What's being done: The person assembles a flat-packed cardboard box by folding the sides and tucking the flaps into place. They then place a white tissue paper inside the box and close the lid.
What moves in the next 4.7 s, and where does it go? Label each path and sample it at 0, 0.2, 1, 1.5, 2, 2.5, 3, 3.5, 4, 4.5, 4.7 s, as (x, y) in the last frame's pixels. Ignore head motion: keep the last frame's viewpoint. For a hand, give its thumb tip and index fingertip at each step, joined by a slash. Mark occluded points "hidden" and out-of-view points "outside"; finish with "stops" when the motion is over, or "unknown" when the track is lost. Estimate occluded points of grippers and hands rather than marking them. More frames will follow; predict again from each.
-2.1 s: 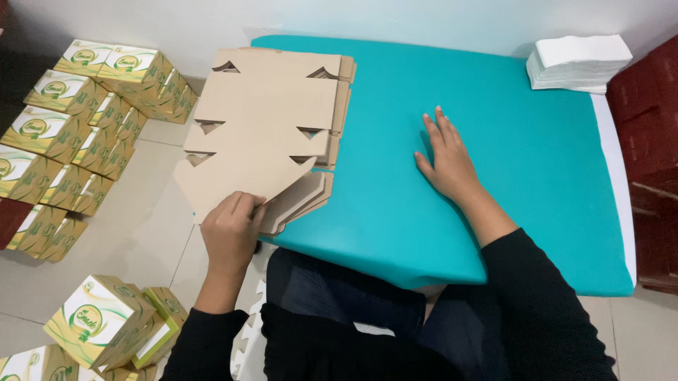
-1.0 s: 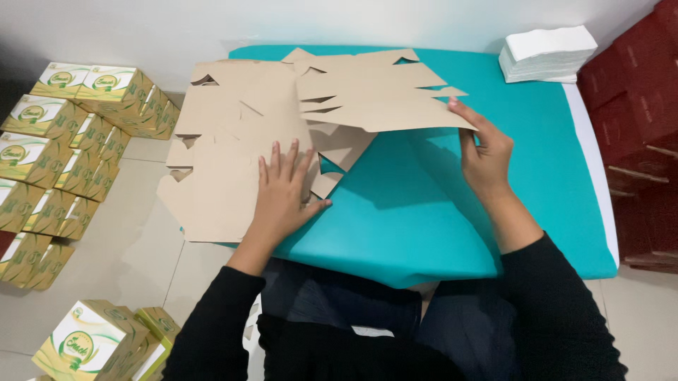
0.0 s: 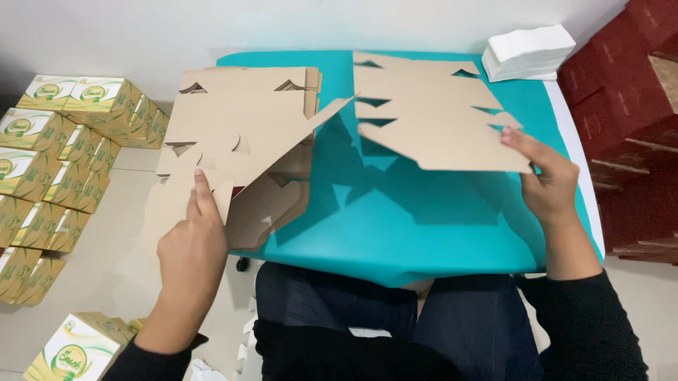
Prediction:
red and tan printed cardboard box blank: (434, 111) (425, 134) (413, 147) (416, 142) (408, 138) (406, 139) (407, 138) (406, 134) (405, 140) (404, 137) (405, 134)
flat brown cardboard box blank: (244, 157) (254, 139) (225, 148) stops
left hand: (199, 224)/(194, 175) (180, 217)/(158, 170) (316, 166)/(265, 133) (365, 195)/(369, 192) (363, 144)/(358, 134) (393, 174)/(391, 147) (393, 183)/(390, 156) (386, 186)/(389, 159) (378, 168)/(357, 134) (364, 147)/(357, 135) (355, 143)/(350, 132)
right hand: (520, 152)/(505, 140) (495, 192)/(473, 178) (462, 218)/(451, 206) (471, 198)/(471, 195) (450, 146)/(457, 140) (442, 155)/(451, 140) (385, 205)/(388, 170) (414, 212)/(420, 173) (440, 204)/(454, 165) (454, 184)/(456, 164) (455, 169)/(457, 166)

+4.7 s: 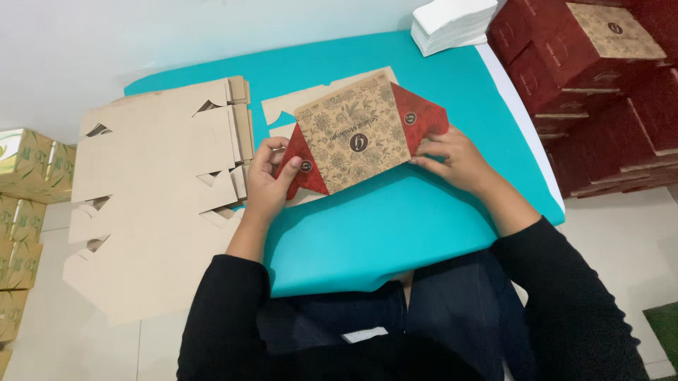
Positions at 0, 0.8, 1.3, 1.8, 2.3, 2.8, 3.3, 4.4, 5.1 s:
left hand: (298, 158)/(290, 146) (306, 156)/(274, 129) (341, 189)/(353, 170) (349, 194)/(345, 168) (325, 175)/(302, 157) (332, 176)/(292, 146) (309, 172)/(288, 141) (297, 148)/(283, 134) (311, 153)/(271, 129)
right hand: (409, 160)/(410, 156) (396, 139)/(406, 117) (390, 142)/(383, 126) (363, 198)/(359, 165) (398, 188)/(402, 160) (412, 165)/(414, 145) (421, 143)/(418, 139) (413, 115)/(416, 91) (399, 123)/(424, 91)

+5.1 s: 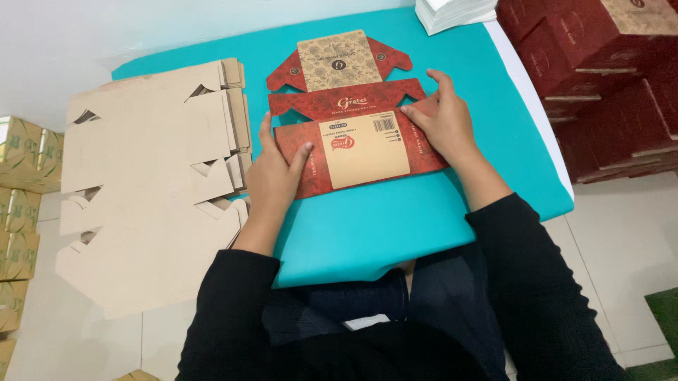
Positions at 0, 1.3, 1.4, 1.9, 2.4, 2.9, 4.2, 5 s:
red and tan printed cardboard box blank: (355, 119) (359, 123) (358, 122) (358, 121) (359, 119) (359, 120) (419, 97) (387, 144)
left hand: (309, 141)/(266, 116) (349, 185)/(333, 142) (349, 185)/(332, 142) (327, 133)/(313, 110) (322, 101)/(304, 97) (316, 88)/(304, 94) (313, 110)/(289, 47) (309, 217)/(325, 187)
right hand: (402, 108)/(428, 73) (378, 210)/(377, 174) (399, 205)/(400, 171) (420, 195)/(433, 158) (422, 196)/(435, 159) (423, 196)/(436, 160) (491, 139)/(481, 126) (461, 185)/(447, 164)

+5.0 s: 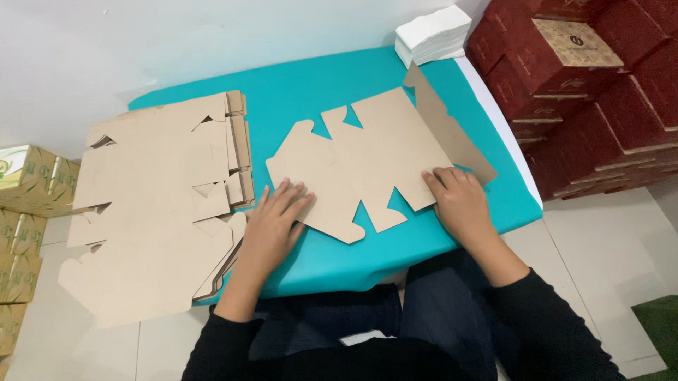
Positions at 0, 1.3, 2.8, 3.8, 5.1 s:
left hand: (302, 225)/(316, 197) (307, 220)/(300, 210) (298, 206)/(304, 199) (297, 208)/(307, 197) (348, 201)/(346, 185)
right hand: (440, 195)/(426, 177) (349, 208)/(346, 196) (324, 210)/(312, 205) (380, 195)/(359, 188) (381, 185)/(385, 182)

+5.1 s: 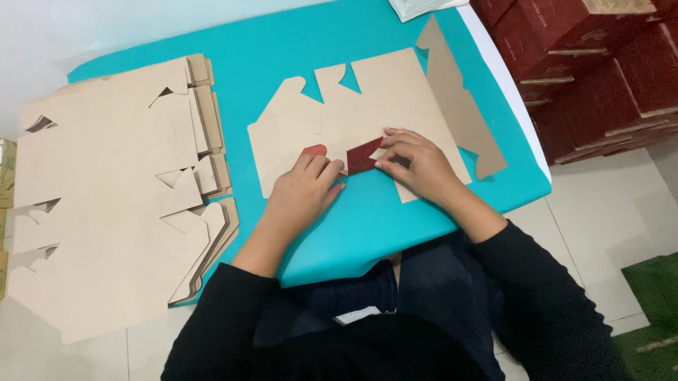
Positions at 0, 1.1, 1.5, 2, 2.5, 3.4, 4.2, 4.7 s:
left hand: (340, 185)/(337, 167) (352, 199)/(348, 172) (353, 198)/(349, 173) (383, 192)/(359, 167) (418, 197)/(375, 162) (411, 192)/(383, 150) (410, 208)/(395, 157) (411, 206)/(393, 157)
right hand: (377, 165)/(381, 162) (375, 169)/(366, 170) (401, 164)/(387, 166) (459, 137)/(448, 119) (467, 150)/(460, 132) (447, 142)/(458, 141) (409, 171)/(400, 162) (459, 146)/(453, 146)

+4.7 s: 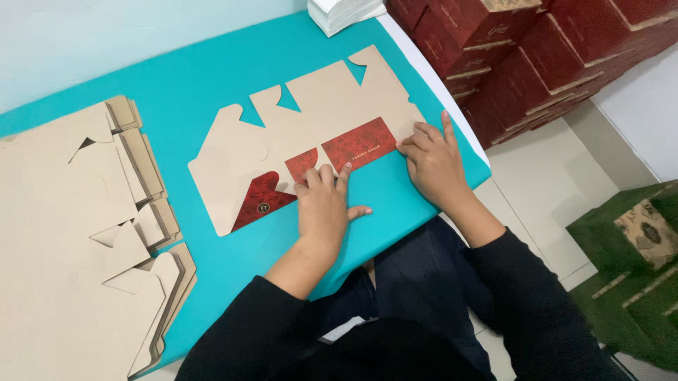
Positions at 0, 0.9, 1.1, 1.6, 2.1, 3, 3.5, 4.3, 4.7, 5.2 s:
red and tan printed cardboard box blank: (309, 133) (316, 136) (316, 136) (313, 134) (311, 135) (310, 137) (321, 133) (363, 179) (345, 139) (340, 132)
left hand: (370, 213)/(345, 169) (419, 186)/(398, 147) (419, 186)/(401, 147) (419, 187)/(397, 145) (421, 180)/(406, 143) (425, 189)/(401, 146) (410, 221)/(382, 179) (267, 239)/(279, 223) (253, 194)/(254, 166) (269, 222)/(271, 185)
right hand: (403, 148)/(399, 149) (496, 213)/(480, 215) (449, 122)/(444, 108) (442, 136)/(432, 127) (423, 130)/(435, 124) (425, 126)/(426, 114) (418, 173)/(419, 173) (349, 212)/(337, 183) (316, 160)/(320, 132) (297, 155)/(302, 139)

